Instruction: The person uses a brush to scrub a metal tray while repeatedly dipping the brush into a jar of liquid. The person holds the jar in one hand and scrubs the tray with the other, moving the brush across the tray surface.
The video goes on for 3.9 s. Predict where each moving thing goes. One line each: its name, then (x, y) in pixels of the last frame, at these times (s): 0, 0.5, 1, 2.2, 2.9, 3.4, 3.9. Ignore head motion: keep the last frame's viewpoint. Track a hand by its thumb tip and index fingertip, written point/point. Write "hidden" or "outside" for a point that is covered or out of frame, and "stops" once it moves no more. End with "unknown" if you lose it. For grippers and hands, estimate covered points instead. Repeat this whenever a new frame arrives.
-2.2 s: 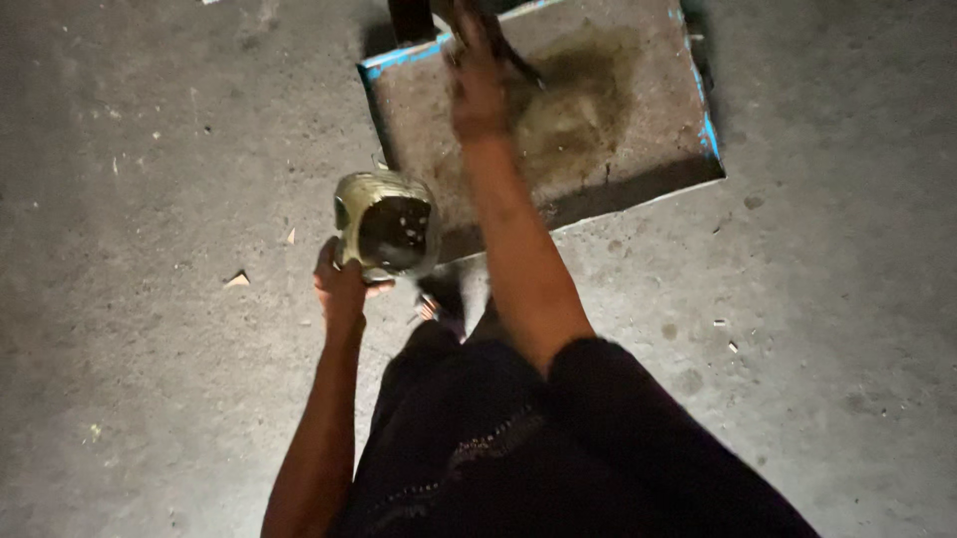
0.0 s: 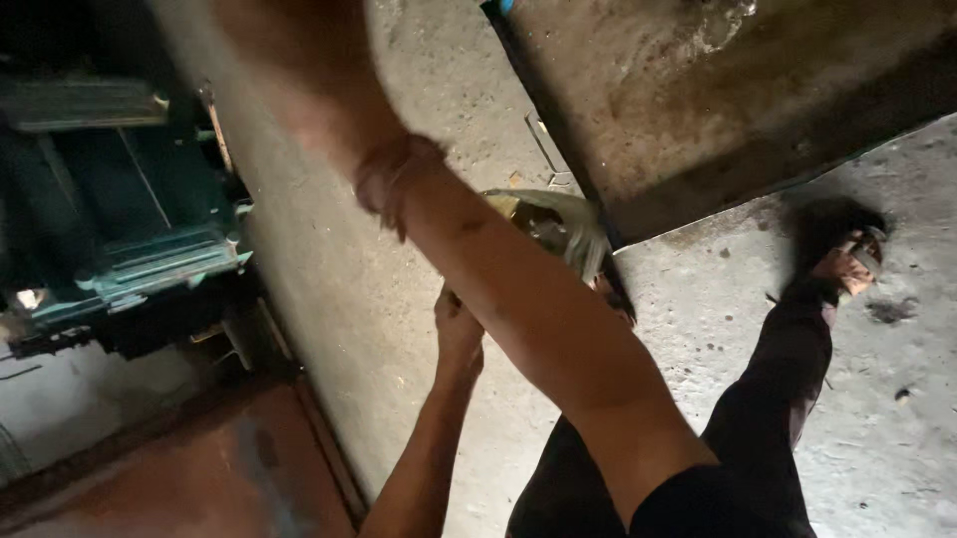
translucent plastic jar: (550, 232) (511, 242) (432, 285) (553, 174) (483, 266) (507, 247) (599, 198)
black-handled paintbrush: hidden hidden hidden (593, 98) hidden hidden (686, 76)
left hand: (481, 282)/(478, 268) (449, 302)/(447, 279) (423, 298)/(415, 270) (497, 202)/(503, 162) (461, 310)/(457, 268) (486, 304)/(484, 263) (540, 254)/(525, 211)

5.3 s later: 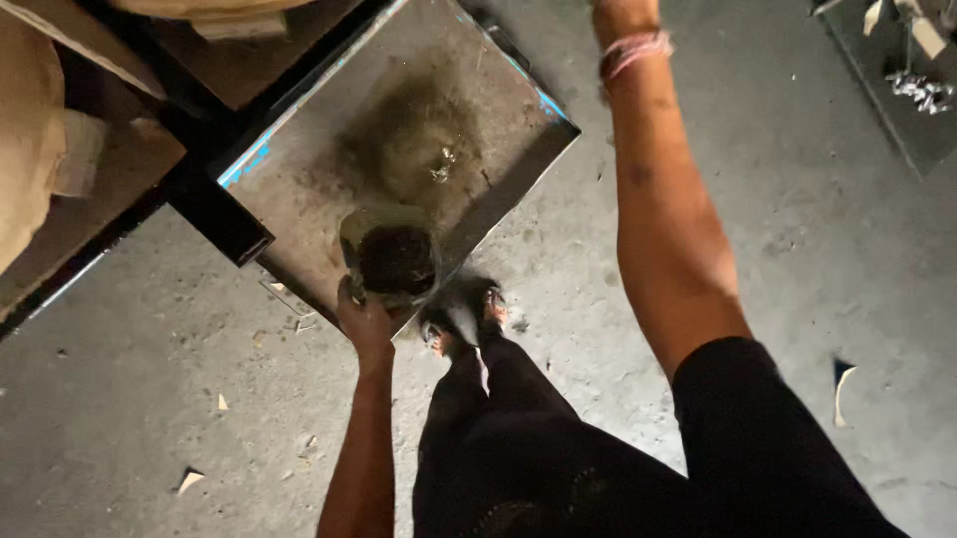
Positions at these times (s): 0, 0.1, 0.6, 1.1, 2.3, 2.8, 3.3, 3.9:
translucent plastic jar: (389, 256) (393, 256) (392, 250) (390, 231) (387, 237) (375, 272) (374, 278) (374, 217)
black-handled paintbrush: hidden hidden hidden (595, 47) (433, 39) (422, 19) (375, 20) (432, 208)
left hand: (369, 286)/(351, 274) (374, 290)/(360, 278) (369, 284)/(346, 268) (365, 273)/(343, 250) (386, 283)/(349, 266) (370, 318)/(341, 304) (371, 316)/(343, 309) (365, 263)/(332, 245)

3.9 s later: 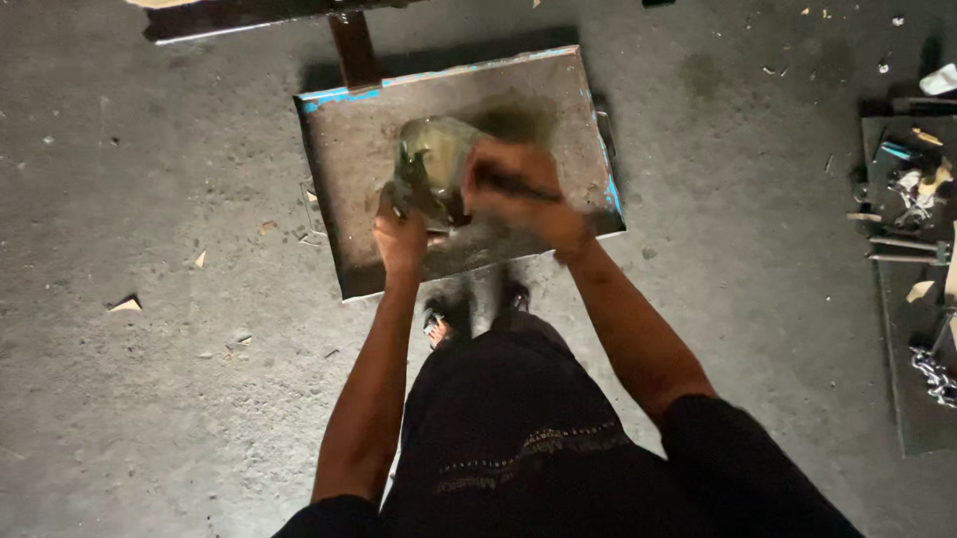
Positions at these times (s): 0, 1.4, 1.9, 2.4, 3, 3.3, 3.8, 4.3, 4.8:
translucent plastic jar: (437, 172) (469, 190) (474, 195) (483, 185) (473, 169) (471, 162) (472, 165) (510, 165) (474, 154)
black-handled paintbrush: (486, 175) hidden outside outside outside outside (570, 136) (511, 173) (569, 10)
left hand: (408, 201)/(394, 172) (441, 221)/(421, 195) (454, 223)/(434, 202) (465, 205)/(441, 195) (448, 198)/(429, 183) (442, 186)/(416, 170) (449, 192)/(423, 179) (475, 202)/(460, 170) (445, 189)/(424, 162)

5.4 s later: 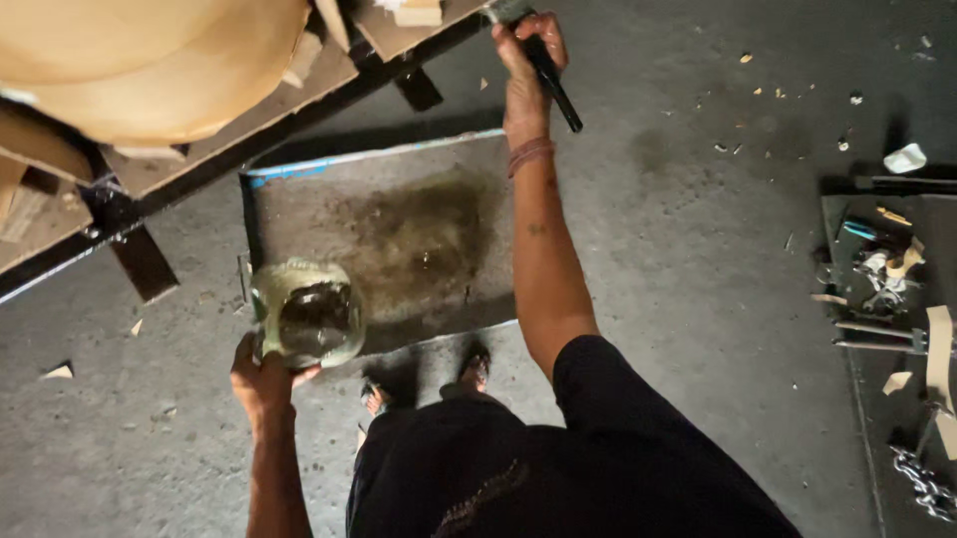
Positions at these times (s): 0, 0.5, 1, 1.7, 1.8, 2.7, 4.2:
translucent plastic jar: (308, 314) (303, 317) (284, 328) (255, 382) (254, 389) (171, 434) outside
black-handled paintbrush: (535, 57) (488, 33) (413, 57) (215, 164) (260, 148) (323, 185) (87, 457)
left hand: (276, 356)/(260, 328) (272, 359)/(255, 335) (258, 377)/(236, 344) (233, 428)/(214, 410) (228, 433)/(209, 418) (135, 479)/(122, 457) outside
right hand: (506, 26)/(531, 39) (466, 41)/(484, 34) (364, 64)/(381, 57) (238, 203)/(239, 187) (245, 165)/(259, 150) (291, 153)/(299, 158) (86, 422)/(85, 448)

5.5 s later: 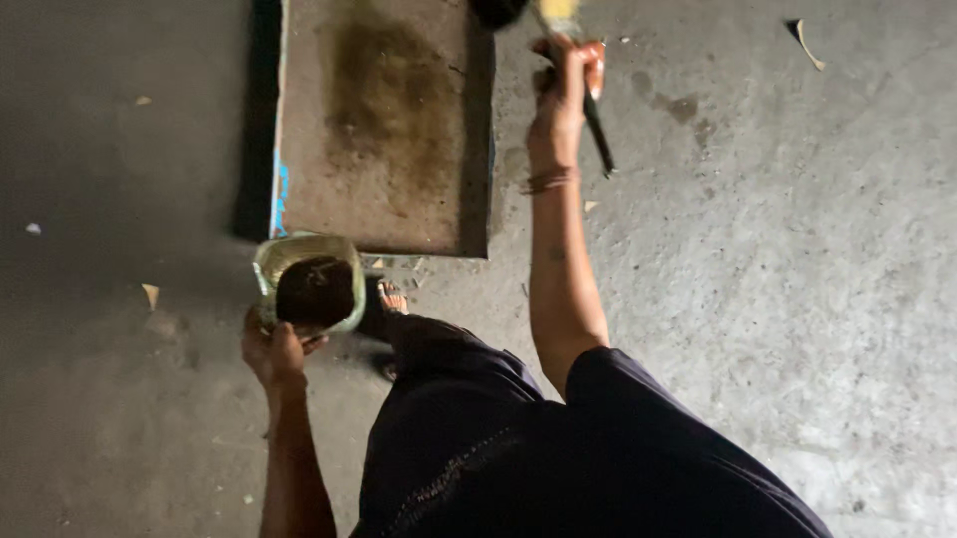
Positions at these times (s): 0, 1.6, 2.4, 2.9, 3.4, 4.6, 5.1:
translucent plastic jar: (309, 284) (295, 161) (274, 101) (262, 85) (252, 65) (241, 57) (253, 72)
black-handled paintbrush: (576, 72) (306, 137) (424, 164) (515, 186) (504, 152) (470, 78) (429, 66)
left hand: (280, 307)/(268, 298) (253, 136)/(278, 102) (221, 72)/(247, 54) (212, 64)/(237, 45) (192, 45)/(216, 21) (188, 46)/(203, 21) (200, 57)/(215, 32)
right hand: (594, 34)/(576, 34) (281, 121)/(301, 100) unknown

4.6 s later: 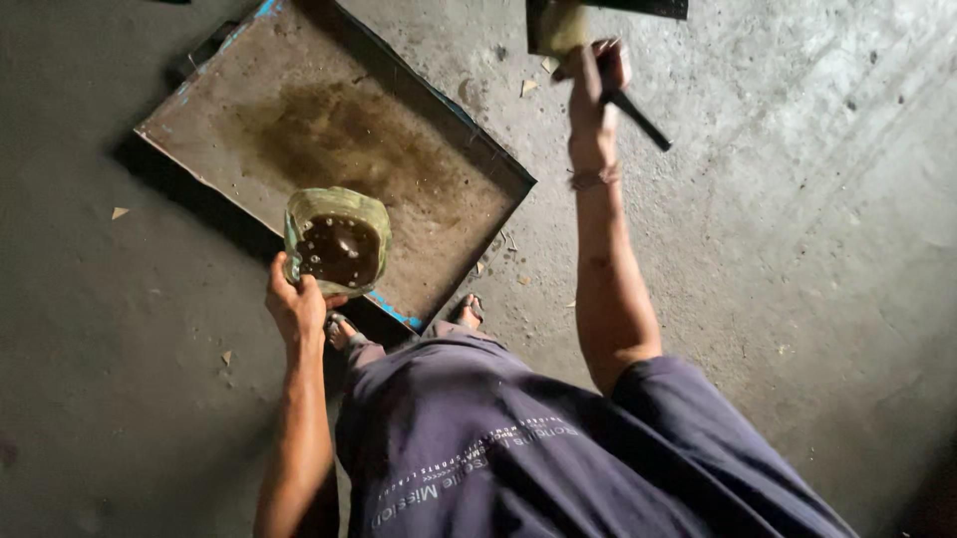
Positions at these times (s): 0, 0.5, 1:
translucent plastic jar: (336, 242) (345, 242) (371, 227)
black-handled paintbrush: (601, 82) (595, 106) (589, 133)
left hand: (309, 276)/(287, 250) (311, 274)/(292, 248) (330, 252)/(320, 221)

